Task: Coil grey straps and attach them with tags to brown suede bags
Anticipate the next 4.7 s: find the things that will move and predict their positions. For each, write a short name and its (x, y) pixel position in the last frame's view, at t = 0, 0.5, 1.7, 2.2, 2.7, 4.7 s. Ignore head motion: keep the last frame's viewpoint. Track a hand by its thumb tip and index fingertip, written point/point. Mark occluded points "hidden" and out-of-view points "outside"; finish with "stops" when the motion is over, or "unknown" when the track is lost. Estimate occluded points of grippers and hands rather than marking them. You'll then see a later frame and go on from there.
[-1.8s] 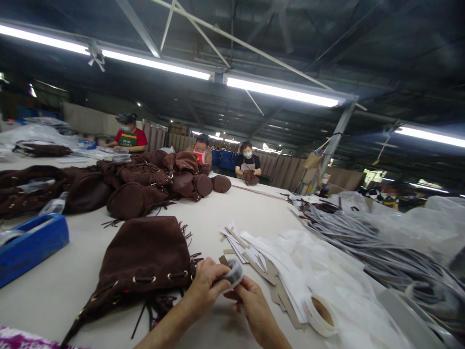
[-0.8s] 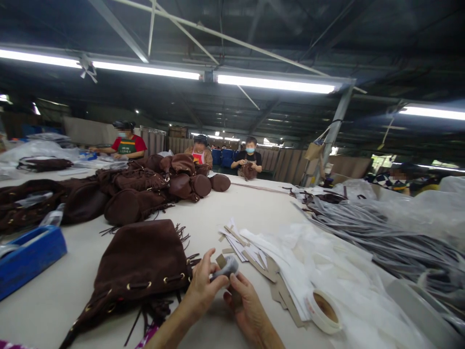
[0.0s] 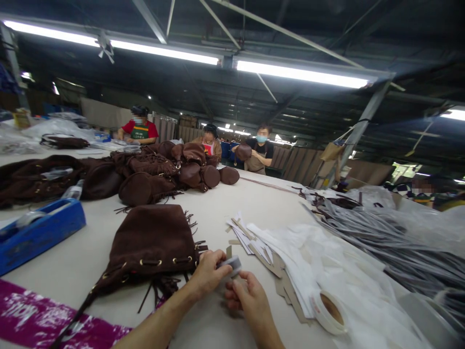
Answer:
coiled grey strap: (232, 266) (231, 271) (233, 275) (230, 276) (231, 282) (239, 263)
left hand: (228, 267)/(225, 269) (229, 275)/(226, 277) (230, 277)/(229, 279) (230, 277)/(231, 288) (229, 283)/(232, 288) (241, 271)/(240, 271)
right hand: (230, 281)/(234, 277) (240, 283)/(233, 285) (239, 272)/(235, 263) (240, 273)/(234, 274) (239, 289)/(232, 294) (326, 325)/(335, 340)

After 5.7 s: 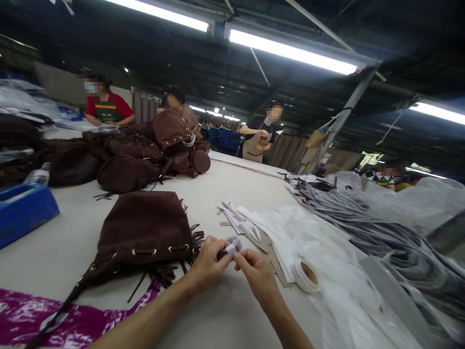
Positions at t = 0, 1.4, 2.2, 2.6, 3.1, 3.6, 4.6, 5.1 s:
brown suede fringed bag: (143, 231) (143, 231) (143, 231) (143, 231) (143, 231) (152, 232) (159, 206) (165, 196)
coiled grey strap: (232, 247) (232, 252) (232, 256) (234, 256) (234, 258) (233, 281) (213, 233) (218, 228)
left hand: (233, 255)/(232, 254) (234, 253)/(233, 260) (232, 265)/(230, 249) (235, 264)/(235, 261) (240, 268)/(244, 270) (111, 268)/(142, 243) (135, 239)/(146, 219) (148, 226)/(155, 209)
right hand: (234, 252)/(237, 267) (234, 260)/(240, 253) (238, 258)/(237, 272) (239, 255)/(242, 280) (239, 257)/(240, 281) (241, 308)/(234, 281) (225, 242)/(217, 230) (262, 228)/(264, 223)

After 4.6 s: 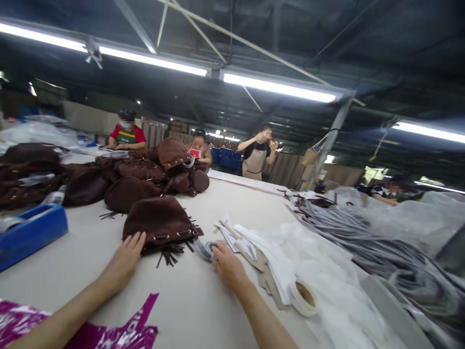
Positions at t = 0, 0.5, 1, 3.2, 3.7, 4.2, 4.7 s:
brown suede fringed bag: (158, 223) (164, 213) (164, 213) (162, 226) stops
left hand: (133, 255)/(145, 235) (146, 243)/(154, 226) (147, 242)/(155, 226) outside outside unknown
right hand: (218, 259)/(211, 247) (257, 245)/(259, 241) (257, 243)/(256, 245) (90, 310)/(98, 306) (87, 333)/(83, 341) unknown

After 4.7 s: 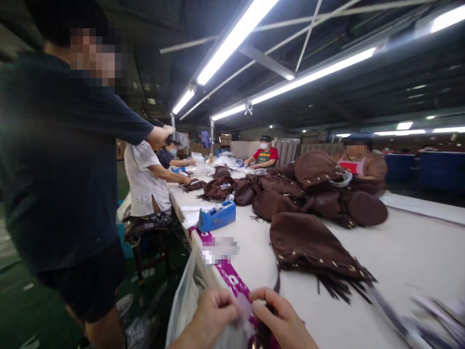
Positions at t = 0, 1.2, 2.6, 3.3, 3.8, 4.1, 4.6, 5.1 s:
clear plastic sleeve: (237, 322) (237, 339) outside outside outside outside outside outside
left hand: (246, 317)/(238, 326) (248, 328)/(244, 330) (245, 331)/(243, 346) (247, 324)/(246, 341) (247, 328)/(243, 343) (252, 335)/outside (250, 319)/(250, 336) (252, 315)/(254, 331)
right hand: (253, 310)/(252, 312) (268, 290)/(269, 286) (246, 306)/(251, 312) (256, 300)/(259, 297) (259, 296)/(259, 291) (253, 300)/(256, 297) (252, 306)/(255, 304) (259, 296)/(261, 306)

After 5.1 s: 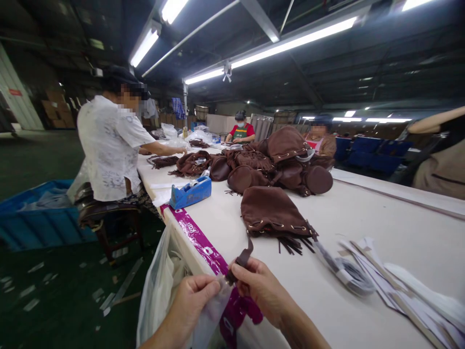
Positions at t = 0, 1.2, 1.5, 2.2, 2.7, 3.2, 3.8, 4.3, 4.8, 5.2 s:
clear plastic sleeve: (210, 315) (221, 312) (225, 331) (233, 327) (241, 323) (245, 309) (249, 310) (251, 313) (253, 306) (257, 300)
left hand: (224, 283)/(225, 294) (234, 277)/(233, 268) (239, 299)/(235, 284) (245, 293)/(240, 279) (246, 289)/(236, 292) (250, 283)/(247, 272) (248, 280)/(248, 278) (253, 288)/(249, 282) (251, 289)/(250, 279) (250, 277)/(250, 277)
right hand: (232, 265)/(233, 272) (235, 262)/(237, 274) (238, 306)/(249, 315) (245, 291)/(251, 303) (251, 291)/(258, 290) (252, 280)/(260, 277) (255, 279)/(260, 281) (259, 282)/(262, 283) (259, 278)/(262, 280) (260, 275)/(265, 275)

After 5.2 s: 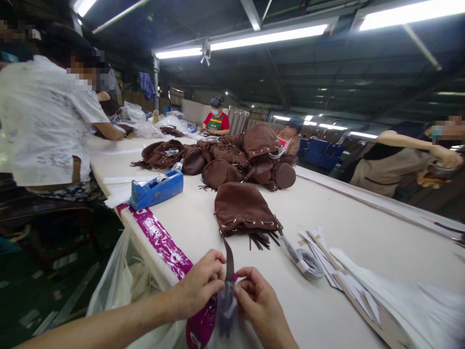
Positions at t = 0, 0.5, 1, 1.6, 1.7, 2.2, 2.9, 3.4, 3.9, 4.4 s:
clear plastic sleeve: (227, 313) (230, 305) (241, 291) (238, 282) (239, 282) (237, 278) (230, 274) (226, 264) (184, 242) (158, 246)
left hand: (220, 288)/(221, 289) (226, 271)/(227, 272) (233, 254)/(232, 255) (230, 256)/(232, 258) (230, 255)/(232, 258) (232, 253)/(234, 256) (229, 245)/(229, 247) (225, 247)/(221, 254) (192, 244)/(196, 241) (189, 233)/(187, 233)
right hand: (232, 284)/(236, 280) (237, 274)/(240, 267) (242, 258)/(244, 249) (238, 252)/(236, 256) (236, 256)/(237, 259) (234, 250)/(235, 255) (231, 241)/(237, 249) (227, 235)/(231, 242) (212, 226)/(210, 225) (217, 216)/(210, 219)

